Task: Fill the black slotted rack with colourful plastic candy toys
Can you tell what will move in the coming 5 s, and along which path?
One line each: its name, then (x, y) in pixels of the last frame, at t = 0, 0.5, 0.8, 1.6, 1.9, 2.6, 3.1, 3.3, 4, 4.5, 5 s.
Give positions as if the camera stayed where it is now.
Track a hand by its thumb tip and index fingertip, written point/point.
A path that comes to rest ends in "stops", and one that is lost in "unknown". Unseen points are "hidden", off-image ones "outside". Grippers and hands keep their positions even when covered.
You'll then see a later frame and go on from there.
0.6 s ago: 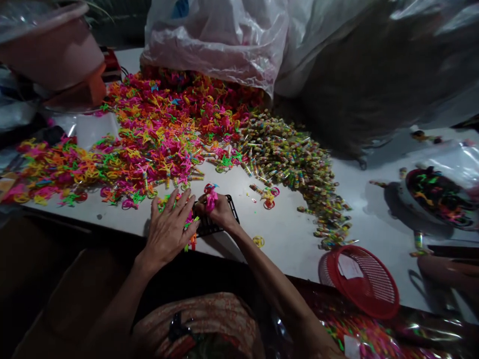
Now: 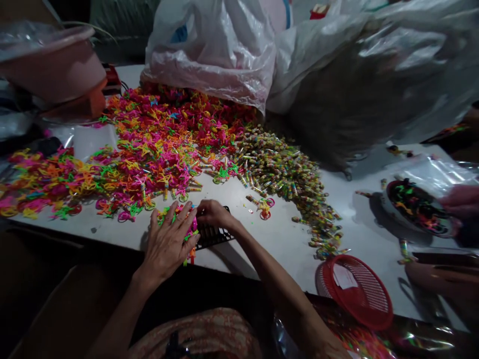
green bicycle candy toy with red wheels: (220, 176) (224, 179) (221, 198) (209, 233) (200, 241) (192, 246) (192, 246) (192, 246) (192, 246) (192, 246) hidden
pink plastic candy toy: hidden hidden hidden (220, 176) (220, 176) (201, 181) (207, 211) (200, 210) (194, 219) (194, 219) hidden
pink and yellow plastic candy toy: hidden hidden hidden hidden hidden hidden (218, 167) (218, 167) (198, 191) (215, 224) (197, 232)
right hand: (200, 209)/(196, 206) (224, 192)/(220, 190) (226, 208)/(226, 202) (200, 238)/(203, 243) (198, 243)/(195, 246) (208, 189)/(205, 188) (199, 217)/(198, 218) (193, 215)/(193, 218) (206, 193)/(203, 194) (204, 233)/(206, 231) (194, 248)/(193, 241)

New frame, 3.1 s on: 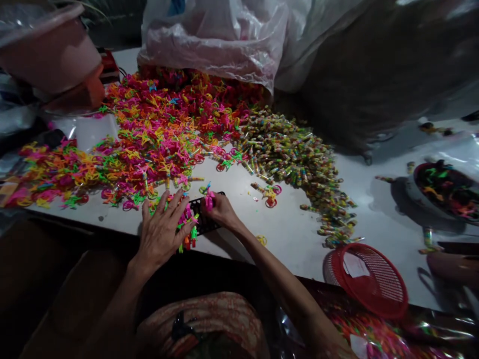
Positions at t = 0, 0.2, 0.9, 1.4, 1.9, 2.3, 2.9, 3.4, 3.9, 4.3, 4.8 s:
pink plastic candy toy: (209, 199) (202, 198) (195, 207) (195, 207) hidden hidden hidden hidden hidden hidden hidden
pink and yellow plastic candy toy: (219, 155) (219, 155) (200, 179) (216, 212) (199, 220) (198, 229) stops
green bicycle candy toy with red wheels: (226, 163) (226, 163) (226, 163) (226, 163) (226, 163) (231, 156) (226, 176) (213, 189) hidden hidden hidden
pink and green plastic candy toy: hidden hidden hidden hidden hidden hidden hidden hidden (205, 149) (201, 149) (213, 185)
left hand: (192, 220)/(190, 198) (192, 220)/(191, 197) (194, 220)/(197, 198) (193, 220)/(197, 198) (199, 218)/(198, 196) stops
right hand: (203, 206)/(202, 207) (196, 204)/(196, 207) (209, 182)/(206, 183) (207, 222)/(210, 219) (198, 236)/(197, 229) (217, 157)/(217, 158) (230, 183)/(231, 183) (202, 198)/(208, 196) (202, 199)/(196, 200) (203, 156)/(199, 156) (214, 201)/(215, 199)

